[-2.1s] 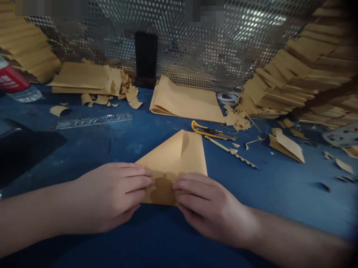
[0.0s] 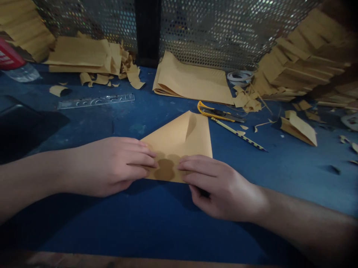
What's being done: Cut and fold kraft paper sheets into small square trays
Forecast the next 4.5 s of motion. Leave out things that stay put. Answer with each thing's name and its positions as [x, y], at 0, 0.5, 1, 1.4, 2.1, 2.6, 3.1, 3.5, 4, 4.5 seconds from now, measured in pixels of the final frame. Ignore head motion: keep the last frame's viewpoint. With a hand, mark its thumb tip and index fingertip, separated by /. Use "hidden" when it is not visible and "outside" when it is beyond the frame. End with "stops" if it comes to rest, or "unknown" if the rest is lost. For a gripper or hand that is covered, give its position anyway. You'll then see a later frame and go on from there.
kraft paper sheet: [177, 145] [177, 145] [177, 145] [177, 145] [175, 145] [169, 148] [170, 148] [166, 151] stops
yellow-green pencil with purple dots: [239, 134] [239, 134] [239, 134] [239, 134] [239, 134] [239, 134] [239, 134] [239, 134] [239, 125] [286, 182]
left hand: [138, 173]/[154, 176] [135, 175]/[154, 176] [135, 175]/[154, 175] [135, 175]/[154, 176] [144, 193]/[162, 179] [173, 244]/[168, 185] [178, 251]/[179, 186] [180, 250]/[182, 186] [177, 246]/[182, 186] [178, 244]/[183, 185]
right hand: [194, 184]/[183, 186] [194, 184]/[183, 186] [193, 185]/[182, 186] [191, 184]/[185, 187] [188, 183]/[185, 186] [190, 184]/[184, 186] [196, 177]/[187, 185] [213, 154]/[203, 150] [250, 131]/[247, 128] [249, 167]/[221, 173]

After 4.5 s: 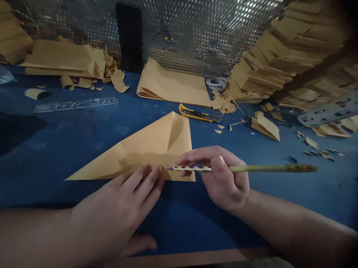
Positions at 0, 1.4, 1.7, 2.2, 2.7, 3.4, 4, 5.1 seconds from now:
yellow-green pencil with purple dots: [241, 168] [222, 187] [222, 187] [221, 183] [221, 182] [220, 181] [220, 181] [234, 144]
left hand: [159, 238]/[164, 182] [152, 227]/[165, 187] [154, 229]/[165, 186] stops
right hand: [211, 158]/[191, 165] [186, 179]/[188, 176] [186, 179]/[188, 175] [186, 179]/[190, 175] [186, 180]/[191, 175] [187, 178]/[190, 174] [187, 176]/[188, 173] [189, 149]/[196, 147]

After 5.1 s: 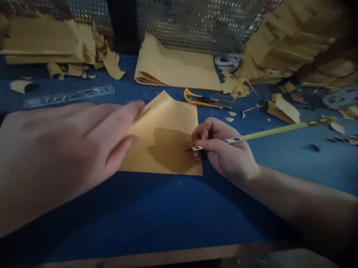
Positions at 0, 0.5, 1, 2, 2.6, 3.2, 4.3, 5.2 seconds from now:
yellow-green pencil with purple dots: [257, 135] [215, 100] [189, 107] hidden hidden hidden hidden hidden
right hand: [198, 141]/[207, 139] [208, 118]/[210, 104] [196, 110]/[196, 106] unknown

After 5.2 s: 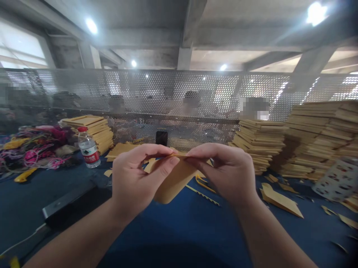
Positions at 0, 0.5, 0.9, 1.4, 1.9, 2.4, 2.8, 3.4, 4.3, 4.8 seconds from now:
kraft paper sheet: [175, 179] [177, 193] [177, 196] [182, 208] [173, 190] [174, 191] [178, 194] [178, 166] [184, 203] [184, 206]
left hand: [175, 159]/[173, 152] [170, 147]/[166, 147] [170, 146]/[166, 148] [169, 146]/[167, 148] [173, 152]/[170, 146] [169, 148]/[168, 147] [170, 149]/[168, 147] [180, 168]/[181, 161] [170, 151]/[169, 152] [171, 149]/[170, 149]
right hand: [189, 159]/[190, 158] [188, 157]/[186, 156] [186, 158]/[185, 158] [186, 158]/[185, 157] [187, 156]/[186, 155] [187, 156]/[185, 151] [187, 156]/[187, 152] [193, 157]/[193, 160] [190, 157]/[186, 146] [186, 161]/[181, 157]

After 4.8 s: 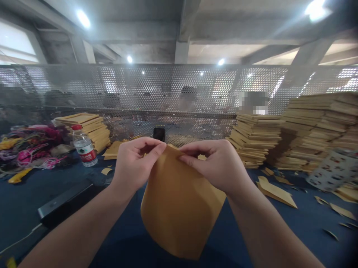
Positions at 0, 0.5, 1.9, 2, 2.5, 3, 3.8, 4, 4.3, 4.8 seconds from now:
kraft paper sheet: [180, 201] [182, 201] [199, 200] [194, 191] [194, 194] [201, 199] [199, 197] [198, 200] [193, 199] [194, 184]
left hand: [166, 144]/[166, 145] [173, 150]/[173, 152] [178, 155]/[177, 153] [177, 154]/[176, 154] [177, 152]/[176, 153] [177, 154]/[178, 157] [174, 152]/[174, 155] [174, 153]/[173, 156] [173, 152]/[171, 155] [177, 155]/[176, 156]
right hand: [182, 156]/[177, 152] [186, 157]/[183, 153] [194, 152]/[193, 148] [195, 152]/[193, 147] [199, 148]/[197, 144] [199, 148]/[197, 143] [194, 154]/[192, 150] [192, 155]/[191, 151] [190, 158]/[187, 155] [200, 145]/[200, 140]

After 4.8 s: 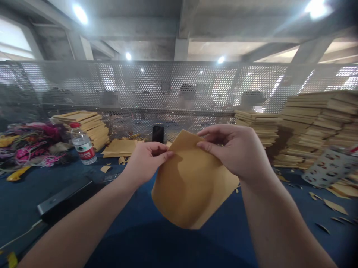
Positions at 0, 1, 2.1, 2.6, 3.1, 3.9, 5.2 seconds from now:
kraft paper sheet: [191, 180] [200, 214] [192, 208] [192, 195] [198, 193] [198, 202] [184, 242]
left hand: [175, 152]/[174, 153] [180, 162]/[179, 136] [158, 180]/[162, 180] [160, 182]/[160, 185] [161, 184]/[156, 194] [148, 174]/[148, 182] [153, 219]/[155, 198]
right hand: [198, 142]/[197, 137] [196, 154]/[194, 147] [181, 156]/[180, 150] [187, 151]/[188, 144] [195, 147]/[195, 141] [203, 163]/[197, 153] [161, 193]/[162, 189]

